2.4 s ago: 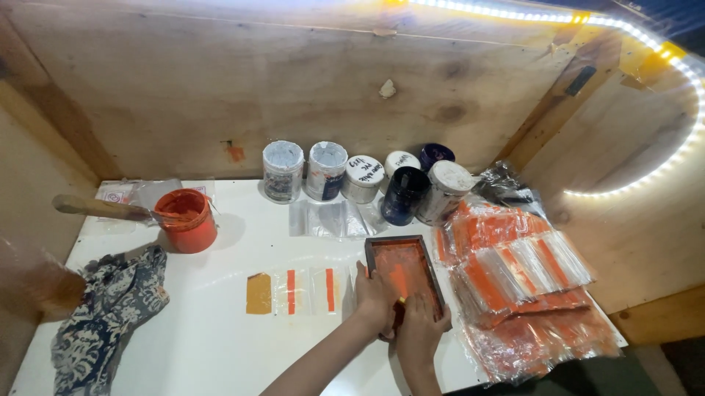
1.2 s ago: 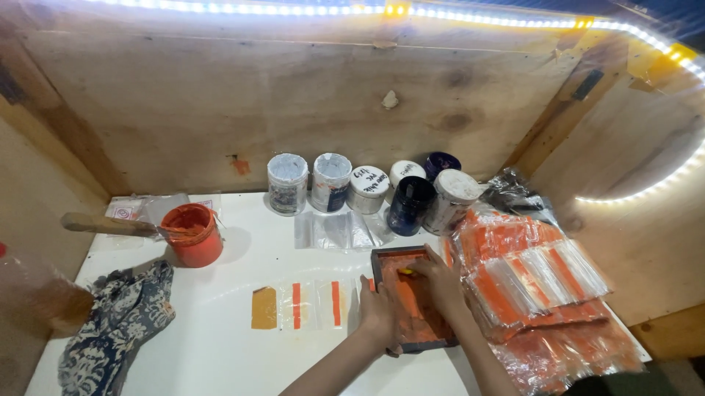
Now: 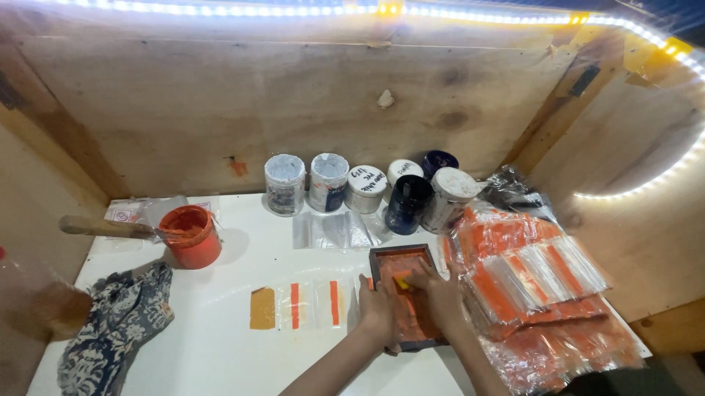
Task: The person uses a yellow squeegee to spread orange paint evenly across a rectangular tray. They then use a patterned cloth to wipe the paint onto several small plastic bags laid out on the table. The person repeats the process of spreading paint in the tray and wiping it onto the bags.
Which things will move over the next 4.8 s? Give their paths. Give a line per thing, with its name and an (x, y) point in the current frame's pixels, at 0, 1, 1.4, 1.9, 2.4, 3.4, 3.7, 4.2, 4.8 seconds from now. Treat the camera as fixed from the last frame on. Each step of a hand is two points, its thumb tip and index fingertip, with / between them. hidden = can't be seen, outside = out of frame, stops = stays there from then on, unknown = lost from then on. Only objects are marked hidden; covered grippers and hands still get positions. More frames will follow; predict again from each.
yellow squeegee: (402, 284) (408, 296) (415, 314) (416, 315) (403, 270) (409, 289) (414, 315) (400, 268) (408, 307)
right hand: (418, 287)/(405, 280) (415, 304)/(411, 293) (429, 323)/(414, 315) (423, 328)/(415, 313) (414, 275)/(403, 269) (421, 298)/(417, 283) (424, 325)/(414, 312) (412, 270)/(398, 266) (419, 315)/(409, 304)

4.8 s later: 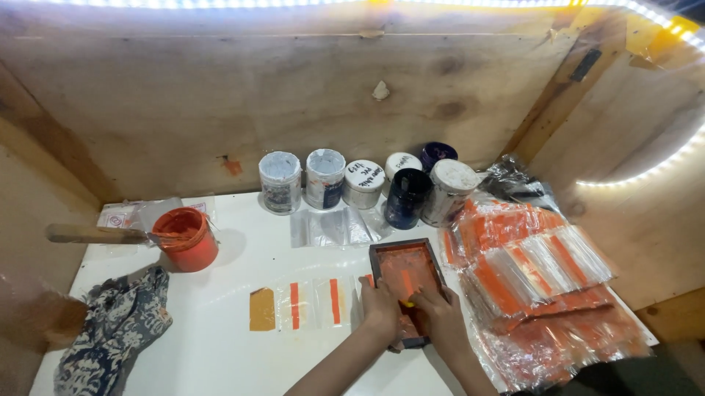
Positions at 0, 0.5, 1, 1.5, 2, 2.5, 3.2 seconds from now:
black rectangular tray with orange paint: (409, 291) (410, 291) (411, 291) (410, 291) (412, 291) (418, 290) (423, 288)
yellow squeegee: (409, 304) (414, 301) (417, 324) (402, 276) (416, 323) (423, 329) (435, 325)
left hand: (405, 351)/(391, 300) (407, 350)/(393, 301) (405, 350)/(393, 309) (401, 351)/(393, 298) (404, 353)/(395, 295) (393, 365)/(367, 303) (385, 365)/(364, 308)
right hand: (420, 311)/(410, 300) (423, 314)/(420, 294) (445, 339)/(421, 325) (413, 284)/(403, 271) (436, 335)/(417, 319) (412, 354)/(413, 327) (427, 341)/(430, 330)

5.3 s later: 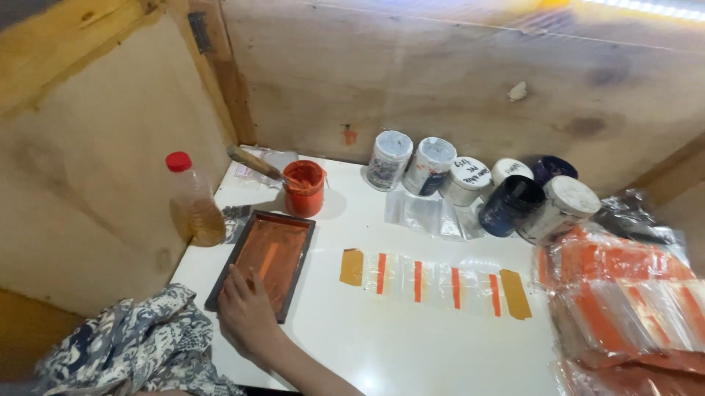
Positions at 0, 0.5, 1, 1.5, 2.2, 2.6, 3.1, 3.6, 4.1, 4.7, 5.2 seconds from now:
dark patterned cloth: hidden hidden (544, 385) (449, 352) (452, 350) (449, 360) (489, 363) (448, 361) (441, 354) (442, 363) (445, 374)

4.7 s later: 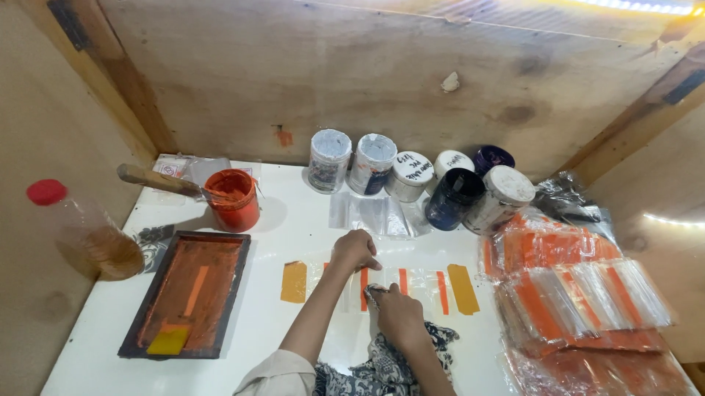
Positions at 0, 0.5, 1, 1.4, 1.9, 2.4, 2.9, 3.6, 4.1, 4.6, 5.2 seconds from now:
dark patterned cloth: (391, 364) (393, 376) (405, 381) (405, 375) (407, 369) (408, 360) (406, 358) (405, 350) (399, 336) (388, 351) (389, 354)
left hand: (380, 270)/(372, 256) (380, 270)/(372, 256) (383, 266)/(373, 257) (399, 353)/(391, 315) (394, 358)/(386, 319) (393, 360)/(386, 320) (393, 361)/(386, 318) (396, 360)/(384, 326) (390, 360)/(384, 329) (384, 365)/(362, 320) (383, 368)/(360, 316)
right hand: (387, 306)/(374, 298) (395, 328)/(371, 312) (410, 346)/(405, 317) (409, 324)/(388, 306) (395, 315)/(375, 309) (394, 308)/(375, 304) (395, 304)/(374, 294) (390, 282)/(371, 275) (392, 260)/(374, 242) (357, 309)/(337, 307) (353, 308)/(336, 308)

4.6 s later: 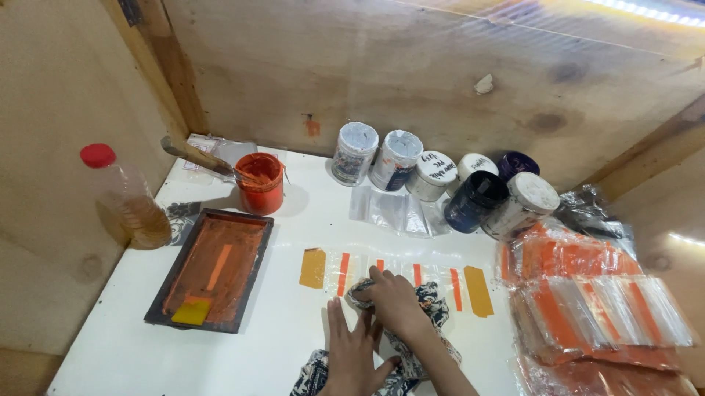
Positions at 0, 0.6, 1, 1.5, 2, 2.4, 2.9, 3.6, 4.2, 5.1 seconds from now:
dark patterned cloth: (405, 346) (405, 350) (405, 339) (401, 330) (397, 349) (398, 351) (400, 342) (404, 327) (450, 375) (456, 375)
left hand: (401, 360)/(381, 314) (401, 362)/(380, 311) (400, 363)/(380, 310) (396, 362)/(379, 313) (397, 364)/(377, 313) (396, 364)/(376, 313) (396, 364)/(380, 311) (401, 361)/(383, 308) (426, 351)/(410, 299) (450, 360)/(437, 312)
right hand: (377, 303)/(357, 299) (372, 302)/(355, 301) (372, 287)/(354, 278) (371, 267)/(363, 257) (370, 307)/(354, 303) (372, 303)/(353, 296) (370, 289)/(357, 280) (407, 256)/(384, 231) (469, 324)/(457, 300) (445, 317)/(433, 308)

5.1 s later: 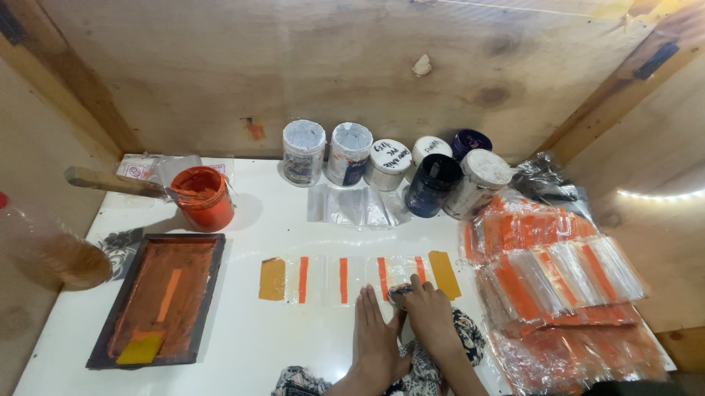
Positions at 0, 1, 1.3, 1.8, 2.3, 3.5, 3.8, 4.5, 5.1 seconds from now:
dark patterned cloth: (427, 363) (418, 340) (440, 357) (439, 365) (441, 366) (439, 367) (437, 356) (451, 360) (449, 365)
small clear bag with orange stripe: (421, 270) (421, 270) (421, 270) (417, 272) (416, 274) (432, 276) (431, 278) stops
left hand: (416, 351)/(401, 304) (421, 346)/(399, 312) (425, 345)/(408, 298) (433, 345)/(421, 305) (434, 348)/(424, 301) (434, 351)/(421, 304) (428, 359)/(422, 305) (437, 346)/(426, 299) (441, 357)/(441, 307)
right hand: (412, 306)/(399, 300) (421, 263)/(407, 244) (475, 304)/(445, 278) (449, 310)/(421, 296) (465, 311)/(433, 285) (437, 308)/(422, 305) (432, 290)/(430, 290) (477, 311)/(451, 287) (467, 317)/(439, 303)

